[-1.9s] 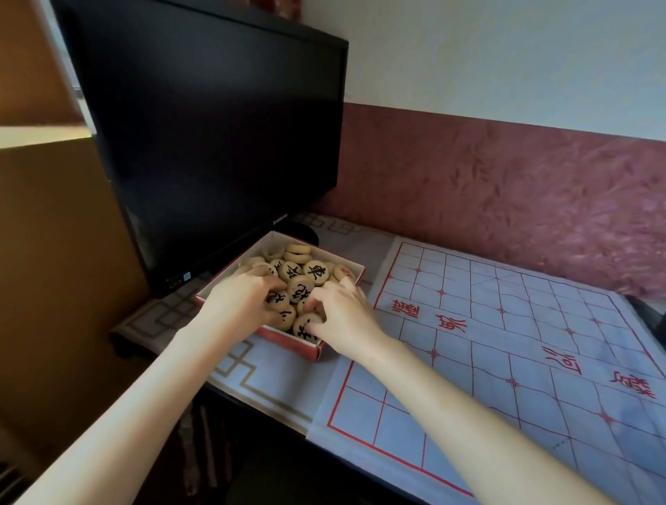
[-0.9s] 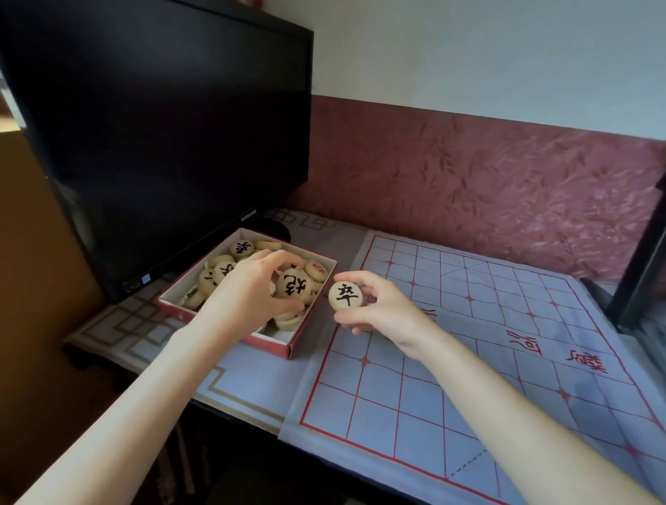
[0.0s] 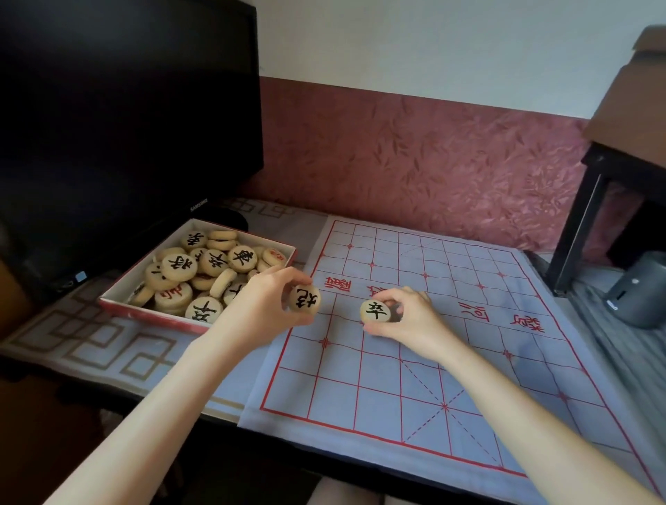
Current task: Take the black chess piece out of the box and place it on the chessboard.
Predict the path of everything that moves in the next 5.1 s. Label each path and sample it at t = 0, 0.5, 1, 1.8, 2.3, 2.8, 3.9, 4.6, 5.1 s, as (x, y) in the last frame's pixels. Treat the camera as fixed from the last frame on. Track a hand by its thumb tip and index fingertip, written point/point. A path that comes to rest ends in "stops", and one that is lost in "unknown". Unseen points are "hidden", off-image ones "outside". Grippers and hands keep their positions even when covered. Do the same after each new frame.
black cannon chess piece: (304, 299) (318, 324) (325, 337) stops
black cannon chess piece: (223, 283) (223, 283) (223, 283) (216, 281) (206, 265) (235, 276) (453, 353) (541, 377) (560, 390)
black soldier chess piece: (236, 293) (236, 293) (236, 293) (236, 293) (240, 296) (288, 285) (524, 348) (516, 349) (510, 349)
left hand: (315, 316)/(313, 279) (329, 340)/(329, 299) (335, 355)/(335, 309) (216, 294)/(214, 273) (200, 266)/(210, 238) (252, 288)/(237, 246) (470, 369)/(459, 333) (562, 395)/(550, 355) (583, 407)/(568, 367)
right hand: (361, 325)/(369, 297) (348, 327)/(361, 297) (360, 305)/(358, 292) (251, 293)/(248, 271) (232, 308)/(240, 279) (276, 299)/(285, 271) (510, 362)/(513, 333) (604, 346)/(589, 340) (650, 379)/(632, 369)

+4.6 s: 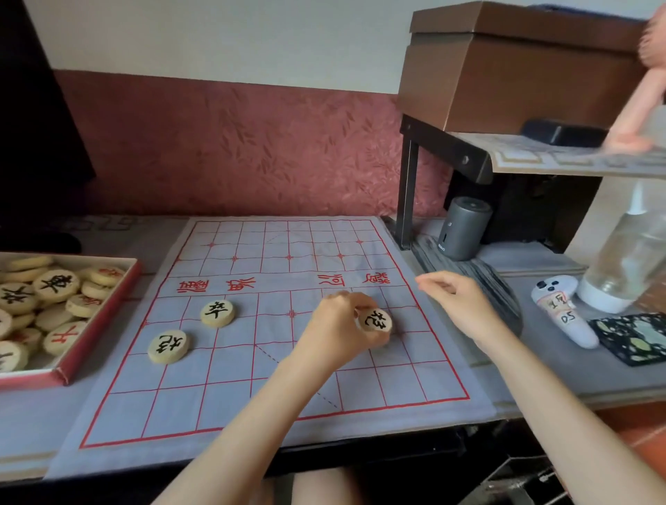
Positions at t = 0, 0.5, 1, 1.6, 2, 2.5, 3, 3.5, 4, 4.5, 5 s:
black cannon chess piece: (376, 322) (399, 328) stops
black general chess piece: outside outside outside outside outside outside (8, 319) (110, 304) (102, 375) (8, 407) (7, 405)
black chariot chess piece: (56, 284) (56, 284) (56, 284) (56, 284) (56, 284) (58, 283) (76, 281) (197, 277) (205, 333) (94, 428) (84, 435)
left hand: (387, 332)/(379, 301) (411, 337)/(402, 307) (345, 304)/(347, 286) (72, 312)/(77, 290) (3, 336)/outside (7, 328)/outside (15, 332)/outside (117, 313)/(103, 281) (106, 394)/(102, 347) (14, 434)/(6, 378) (16, 428)/(4, 371)
right hand: (422, 282)/(414, 280) (452, 298)/(441, 294) (395, 291)/(384, 286) (207, 307)/(206, 293) (101, 314)/(95, 303) (53, 294)/(63, 251) (63, 302)/(63, 263) (186, 297)/(186, 261) (194, 357)/(186, 315) (75, 464)/(81, 400) (60, 475)/(76, 395)

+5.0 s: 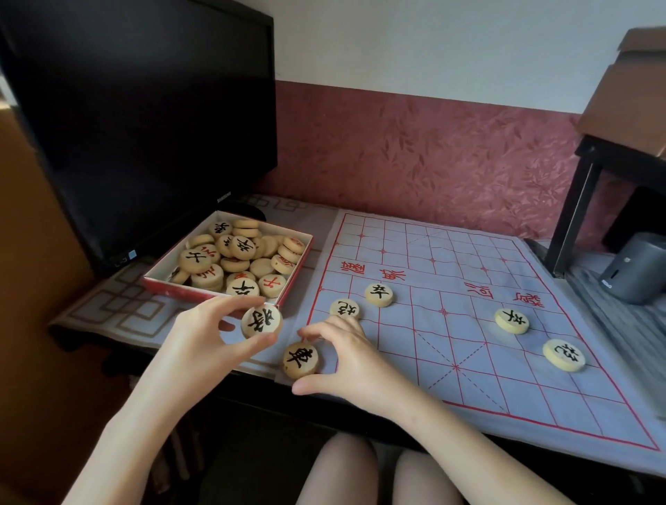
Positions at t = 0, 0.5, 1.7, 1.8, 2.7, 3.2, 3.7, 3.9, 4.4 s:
black general chess piece: (261, 321) (396, 350) (470, 402) stops
black soldier chess piece: (242, 289) (242, 289) hidden hidden (215, 261) (224, 261) (307, 261) (339, 266) (354, 270)
black soldier chess piece: (242, 247) (242, 247) (242, 247) (242, 247) (243, 246) (263, 241) (409, 273) (450, 297) (441, 304)
left hand: (278, 337)/(270, 295) (415, 366)/(411, 327) (287, 289)/(287, 267) (258, 283)/(253, 261) (235, 271)/(224, 240) (242, 276)/(219, 238) (321, 274)/(306, 246) (353, 280)/(341, 252) (366, 283)/(358, 255)
right hand: (291, 382)/(295, 328) (473, 343)/(466, 321) (402, 300)/(394, 287) (369, 289)/(361, 276) (247, 254)/(242, 226) (252, 249)/(255, 226) (402, 290)/(398, 262) (442, 315)/(438, 289) (432, 317)/(429, 289)

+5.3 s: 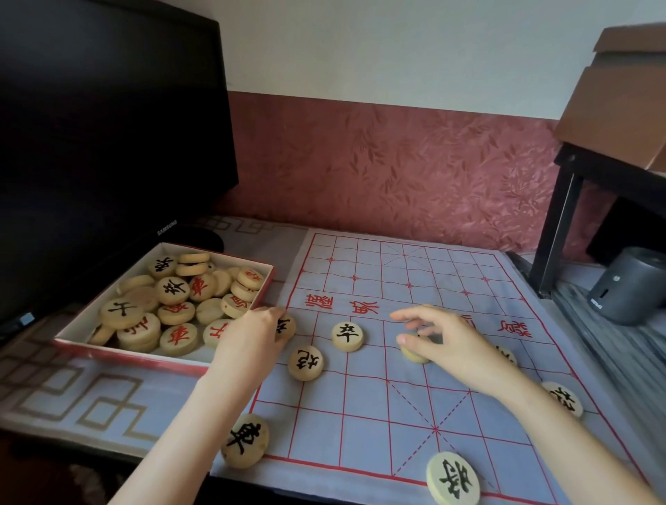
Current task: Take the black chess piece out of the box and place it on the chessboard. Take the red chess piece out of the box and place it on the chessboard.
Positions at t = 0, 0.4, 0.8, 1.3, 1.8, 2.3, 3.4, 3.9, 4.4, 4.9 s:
black soldier chess piece: (173, 289) (173, 289) (173, 289) (173, 289) (185, 290) (281, 293) (566, 369) (582, 376) (580, 367) (573, 369)
black advisor chess piece: (122, 311) (122, 311) (123, 311) (124, 310) (131, 314) (244, 323) (494, 469) (505, 483) stops
left hand: (287, 329)/(287, 300) (256, 307)/(259, 285) (168, 311)/(171, 281) (148, 317)/(123, 278) (153, 324)/(132, 288) (265, 334)/(248, 296) outside/(517, 438) outside/(519, 447) outside/(522, 418) (498, 424)/(492, 392)
right hand: (397, 336)/(388, 316) (352, 324)/(344, 305) (260, 309)/(252, 294) (185, 294)/(180, 264) (166, 308)/(179, 270) (269, 315)/(266, 277) (565, 396)/(556, 351) (572, 402)/(570, 358) (575, 389)/(572, 350) (579, 365)/(579, 336)

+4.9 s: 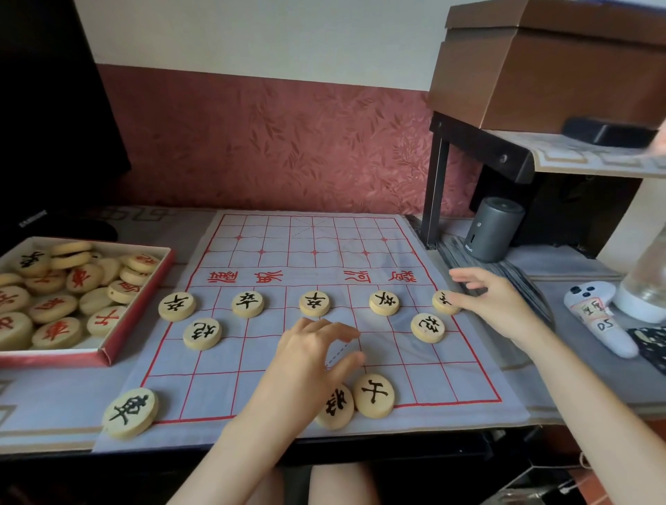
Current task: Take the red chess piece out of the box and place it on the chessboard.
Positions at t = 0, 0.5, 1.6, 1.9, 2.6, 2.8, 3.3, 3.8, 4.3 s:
red general chess piece: (9, 329) (9, 329) (15, 325) (14, 328) (6, 324) (40, 293) (229, 228) (303, 202) (312, 211)
red elephant chess piece: (52, 307) (52, 307) (52, 307) (52, 307) (62, 305) (100, 271) (274, 236) (351, 215) (360, 210)
left hand: (365, 349)/(364, 326) (271, 313)/(273, 298) (32, 334)/(9, 295) (31, 337)/(15, 301) (25, 331)/(12, 294) (66, 302)/(50, 269) (243, 238)/(234, 214) (311, 207)/(300, 192) (322, 213)/(312, 205)
right hand: (445, 296)/(446, 273) (316, 276)/(309, 257) (87, 304)/(81, 286) (42, 309)/(47, 283) (53, 323)/(62, 287) (93, 288)/(94, 257) (267, 250)/(269, 225) (346, 228)/(349, 206) (355, 220)/(360, 201)

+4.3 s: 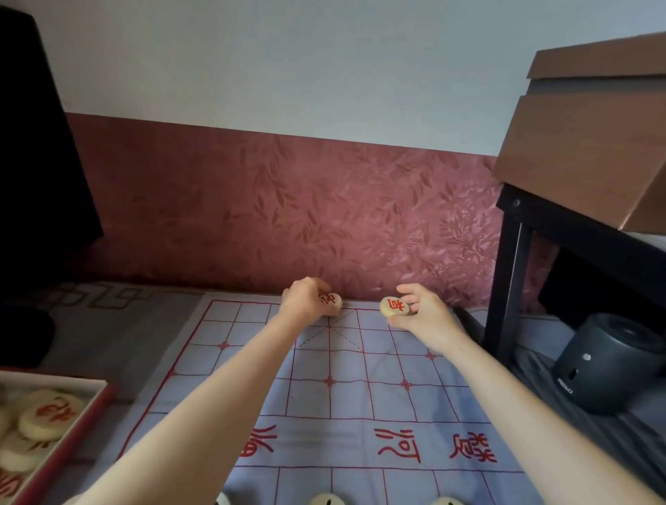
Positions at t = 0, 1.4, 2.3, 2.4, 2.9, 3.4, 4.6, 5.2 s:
red horse chess piece: hidden hidden hidden hidden outside outside (266, 357) (348, 347)
red cannon chess piece: (50, 413) (50, 413) (50, 413) (50, 413) (59, 412) (54, 398) (381, 350) (443, 328)
left hand: (342, 306)/(329, 291) (333, 301)/(337, 294) (12, 404)/(39, 380) outside outside outside (276, 374)/(273, 330) (357, 361)/(354, 326)
right hand: (388, 321)/(394, 292) (382, 307)/(385, 283) (143, 398)/(143, 369) (98, 416)/(101, 385) (36, 412)/(68, 380) (17, 427)/(56, 360) (369, 369)/(374, 343) (436, 342)/(438, 308)

